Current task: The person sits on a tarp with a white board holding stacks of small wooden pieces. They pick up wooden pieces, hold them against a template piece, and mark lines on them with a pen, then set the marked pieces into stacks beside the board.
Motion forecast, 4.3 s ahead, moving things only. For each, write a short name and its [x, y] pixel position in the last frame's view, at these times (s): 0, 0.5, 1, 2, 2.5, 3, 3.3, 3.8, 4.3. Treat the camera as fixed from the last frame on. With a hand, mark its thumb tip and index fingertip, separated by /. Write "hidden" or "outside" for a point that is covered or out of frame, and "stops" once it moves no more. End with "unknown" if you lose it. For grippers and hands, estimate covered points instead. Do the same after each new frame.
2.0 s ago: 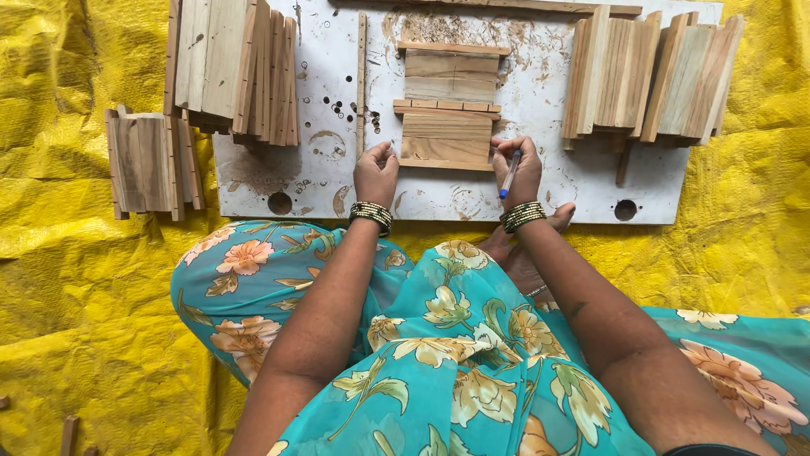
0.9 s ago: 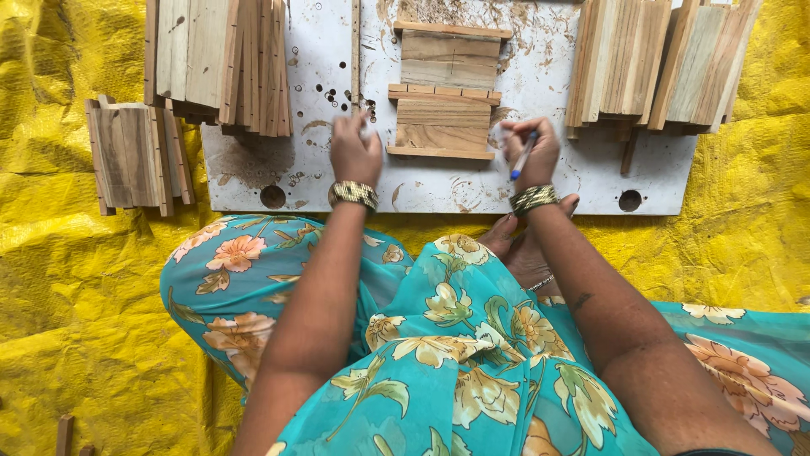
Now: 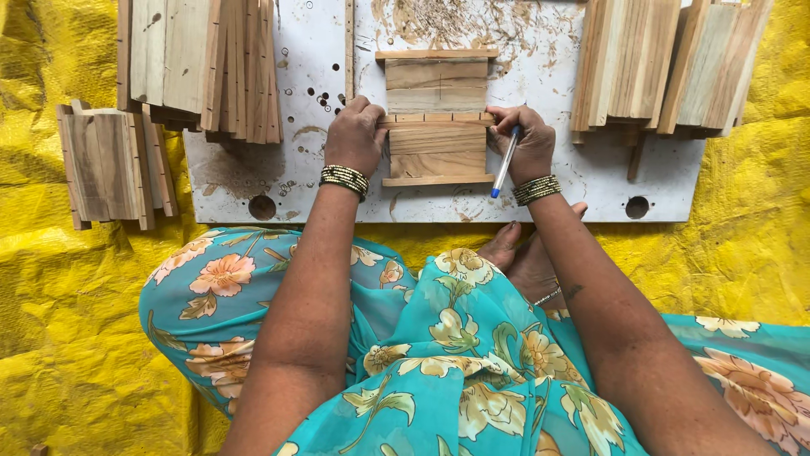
blue and clear ballpoint pen: [505, 161] [560, 155] [534, 153] [540, 147] [542, 145] [543, 149] [543, 148] [558, 142] [522, 143]
brown grained wooden panel with rails: [438, 152] [440, 155] [445, 157] [447, 154] [448, 152] [449, 153] [449, 153] [449, 152] [454, 147]
left hand: [384, 130]/[382, 115] [474, 192]/[473, 125] [470, 189]/[478, 130] [476, 150]/[482, 124] [477, 147]/[484, 120] [475, 154]/[484, 130] [474, 153]/[483, 129] [477, 177]/[488, 116] [459, 141]/[462, 111]
right hand: [489, 129]/[501, 128] [534, 114]/[512, 109] [497, 133]/[500, 125] [502, 127]/[505, 121] [503, 126]/[506, 120] [504, 128]/[508, 125] [504, 128]/[507, 124] [513, 119]/[516, 115] [481, 125]/[485, 120]

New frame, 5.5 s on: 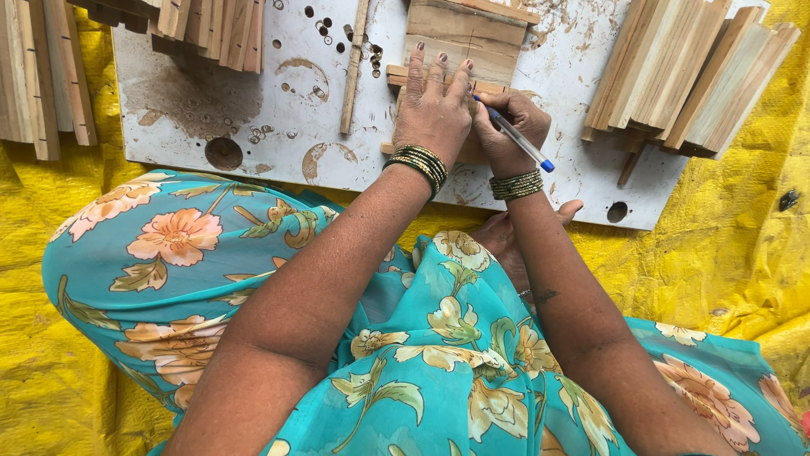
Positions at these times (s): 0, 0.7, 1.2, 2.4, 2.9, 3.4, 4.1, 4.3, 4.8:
blue and clear ballpoint pen: [513, 133] [513, 130] [523, 132] [490, 117] [491, 116] [491, 115] [500, 112] [499, 110] [490, 109]
left hand: [454, 111]/[466, 80] [449, 114]/[462, 83] [426, 159]/[449, 61] [429, 107]/[442, 62] [431, 103]/[442, 58] [429, 105]/[441, 56] [398, 106]/[426, 23] [415, 100]/[444, 47] [428, 97]/[443, 56]
right hand: [478, 103]/[485, 100] [480, 100]/[486, 94] [486, 105]/[489, 95] [454, 87]/[460, 81] [455, 86]/[461, 82] [455, 85]/[461, 81] [463, 85]/[468, 78] [463, 81]/[468, 76] [457, 79]/[460, 73]

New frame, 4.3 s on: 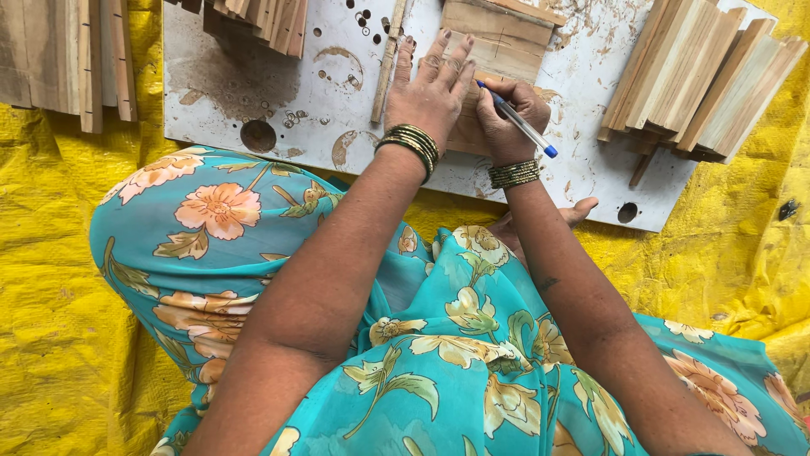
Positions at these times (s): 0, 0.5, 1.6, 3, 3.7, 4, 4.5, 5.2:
blue and clear ballpoint pen: [518, 119] [509, 118] [507, 118] [496, 111] [498, 114] [497, 114] [492, 113] [582, 156]
left hand: [436, 107]/[467, 57] [449, 104]/[465, 66] [447, 104]/[464, 62] [416, 141]/[437, 49] [411, 115]/[420, 62] [411, 115]/[421, 46] stops
right hand: [484, 91]/[489, 85] [478, 89]/[482, 83] [475, 86]/[481, 84] [461, 84]/[465, 76] [464, 84]/[468, 78] [463, 83]/[467, 77] [458, 81]/[462, 76] [571, 112]/[579, 106]

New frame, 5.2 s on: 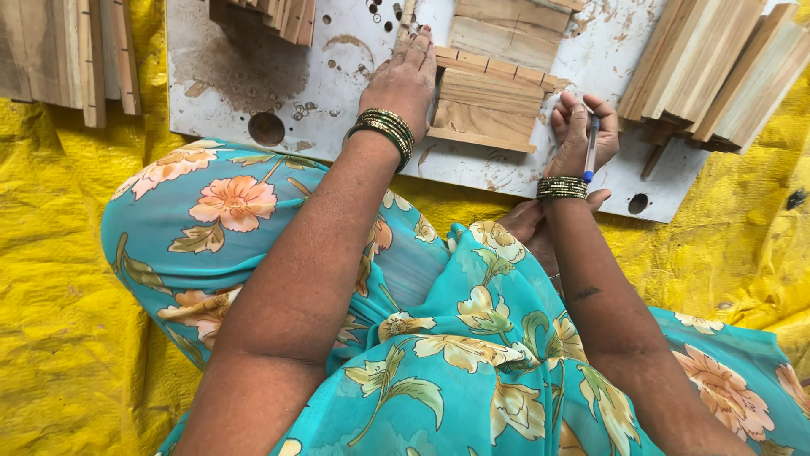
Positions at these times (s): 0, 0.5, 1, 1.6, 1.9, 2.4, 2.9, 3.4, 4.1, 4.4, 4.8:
blue and clear ballpoint pen: [591, 147] [576, 136] [572, 133] [570, 134] [571, 132] [572, 128] [602, 154] [544, 174] [487, 171] [488, 172] [508, 178]
left hand: [414, 103]/[428, 40] [411, 108]/[429, 38] [416, 106]/[430, 38] [427, 49]/[434, 46] [430, 53]/[436, 48] [431, 56]/[435, 47] [431, 52]/[435, 45] [429, 54]/[433, 49] [435, 50]/[434, 49] [437, 48]/[433, 50] [430, 55]/[432, 54]
right hand: [580, 102]/[589, 96] [558, 92]/[576, 91] [557, 89]/[573, 90] [557, 89]/[573, 92] [557, 87]/[573, 91] [557, 86]/[571, 88] [622, 86]/[603, 67] [526, 114]/[527, 117] [472, 142]/[481, 136] [472, 141]/[481, 135] [482, 143]/[485, 140]

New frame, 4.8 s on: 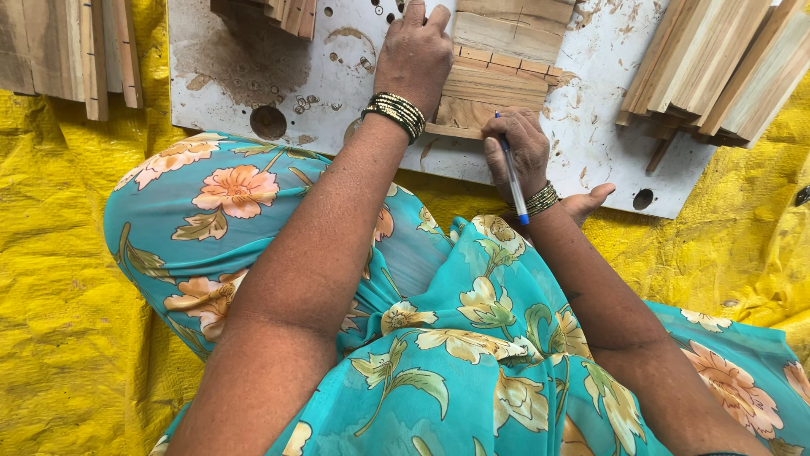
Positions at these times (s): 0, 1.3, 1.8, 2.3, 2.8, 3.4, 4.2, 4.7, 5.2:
blue and clear ballpoint pen: [511, 171] [539, 131] [518, 100] [519, 98] [517, 98] [515, 100] [513, 105] [585, 113] [532, 153]
brown grained wooden panel with rails: [492, 100] [481, 100] [480, 99] [481, 101] [480, 100] [478, 100] [479, 103] [495, 103] [469, 106]
left hand: [433, 48]/[435, 47] [457, 82]/[450, 33] [443, 108]/[455, 46] [458, 49]/[452, 42] [462, 59]/[455, 42] [463, 55]/[454, 43] [463, 56]/[455, 44] [462, 53]/[455, 36] [443, 89]/[416, 77]
right hand: [485, 136]/[488, 133] [512, 62]/[494, 58] [477, 64]/[482, 59] [478, 65]/[483, 60] [476, 65]/[480, 60] [476, 66]/[481, 61] [474, 70]/[480, 67] [544, 54]/[547, 47] [522, 125]/[518, 125]

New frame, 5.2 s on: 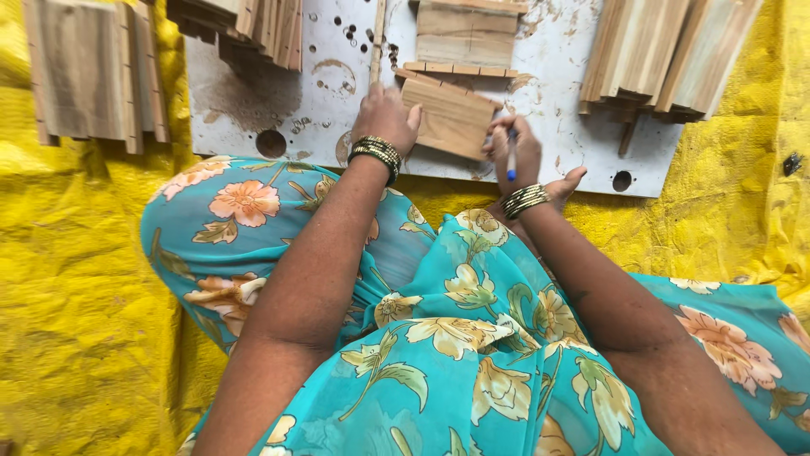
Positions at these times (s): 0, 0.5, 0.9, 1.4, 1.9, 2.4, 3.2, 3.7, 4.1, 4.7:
blue and clear ballpoint pen: [511, 153] [501, 154] [518, 129] [534, 151] [511, 143] [507, 153] [506, 156] [509, 157] [525, 123] [518, 132]
brown grained wooden panel with rails: [447, 118] [441, 113] [458, 109] [466, 113] [452, 98] [446, 103] [445, 103] [442, 102] [446, 111] [445, 120]
left hand: [421, 105]/[397, 99] [413, 95]/[411, 73] [471, 89]/[473, 50] [420, 106]/[396, 90] [410, 125]/[403, 99] [405, 132]/[394, 93] [404, 135]/[391, 102] [407, 135]/[390, 110] [391, 96]/[394, 57] [392, 88]/[395, 75]
right hand: [497, 129]/[494, 130] [488, 129]/[485, 132] [493, 115]/[507, 76] [537, 131]/[522, 131] [491, 119]/[487, 113] [488, 128]/[485, 119] [488, 128]/[485, 119] [488, 128]/[486, 120] [512, 91]/[512, 74] [498, 98]/[498, 81]

